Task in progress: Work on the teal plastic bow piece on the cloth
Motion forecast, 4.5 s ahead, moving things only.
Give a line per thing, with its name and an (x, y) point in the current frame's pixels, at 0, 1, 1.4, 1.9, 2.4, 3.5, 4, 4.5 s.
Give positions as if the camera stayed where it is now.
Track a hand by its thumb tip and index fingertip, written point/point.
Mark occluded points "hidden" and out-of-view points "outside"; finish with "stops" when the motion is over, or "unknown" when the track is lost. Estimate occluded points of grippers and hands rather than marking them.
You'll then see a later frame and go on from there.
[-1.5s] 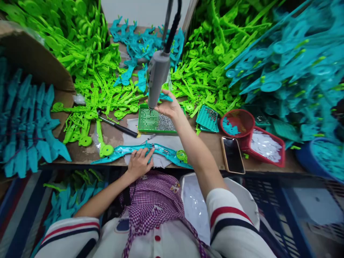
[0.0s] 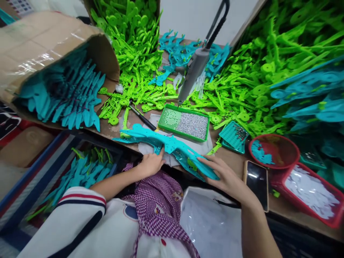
teal plastic bow shell: (168, 143) (158, 144) stops
left hand: (164, 161)/(163, 149) (163, 160)/(162, 152) (163, 160)/(160, 150) (163, 160)/(159, 155) (163, 160)/(162, 146) (163, 160)/(160, 156) (141, 181)/(154, 170) unknown
right hand: (206, 174)/(196, 158) (187, 173)/(182, 155) (189, 166)/(183, 152) (205, 182)/(207, 178) (191, 168)/(189, 166) (189, 178)/(192, 171) (165, 152)/(164, 142) (166, 154)/(165, 143)

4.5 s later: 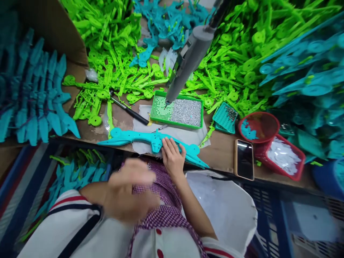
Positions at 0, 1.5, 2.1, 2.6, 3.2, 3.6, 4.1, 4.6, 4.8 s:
small teal plastic insert: hidden (246, 134) (216, 131) (181, 137) (175, 138) (175, 137) hidden hidden hidden
right hand: (163, 149)/(160, 138) (246, 133)/(247, 133) (220, 129)/(219, 129) (180, 137)/(177, 138) (175, 140)/(174, 142) (175, 141)/(172, 137) (174, 147)/(170, 135) (173, 139)/(167, 134) (161, 129)/(159, 131)

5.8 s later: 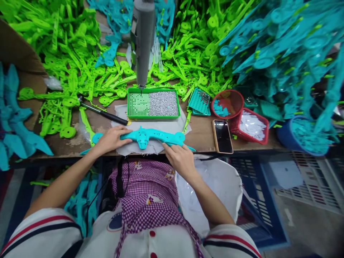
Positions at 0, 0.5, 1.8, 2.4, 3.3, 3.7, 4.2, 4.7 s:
left hand: (132, 139)/(133, 131) (132, 139)/(133, 131) (146, 142)/(149, 130) (156, 138)/(160, 136) stops

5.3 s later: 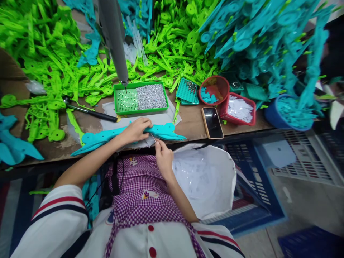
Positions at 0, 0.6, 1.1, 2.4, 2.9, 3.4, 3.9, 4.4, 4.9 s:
thin metal pick: (153, 138) (178, 112) (182, 105) stops
left hand: (147, 133)/(152, 129) (150, 133)/(152, 130) (129, 133)/(131, 121) (126, 132)/(127, 125) (145, 135)/(149, 132) (144, 135)/(150, 131) (146, 135)/(147, 131) (144, 138)/(146, 131) (142, 139)/(147, 132)
right hand: (158, 142)/(155, 141) (178, 114)/(178, 110) (152, 134)/(147, 123) (152, 135)/(151, 131) (153, 134)/(152, 131) (153, 136)/(150, 130) (155, 138)/(152, 132) (165, 130)/(167, 122) (165, 134)/(167, 127)

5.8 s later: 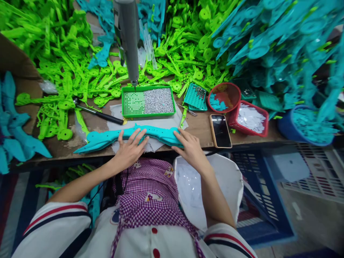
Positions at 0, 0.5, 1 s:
left hand: (144, 148)/(151, 137) (128, 136)/(130, 126) (129, 138)/(130, 131)
right hand: (173, 145)/(172, 131) (148, 144)/(145, 135) (149, 147)/(146, 140)

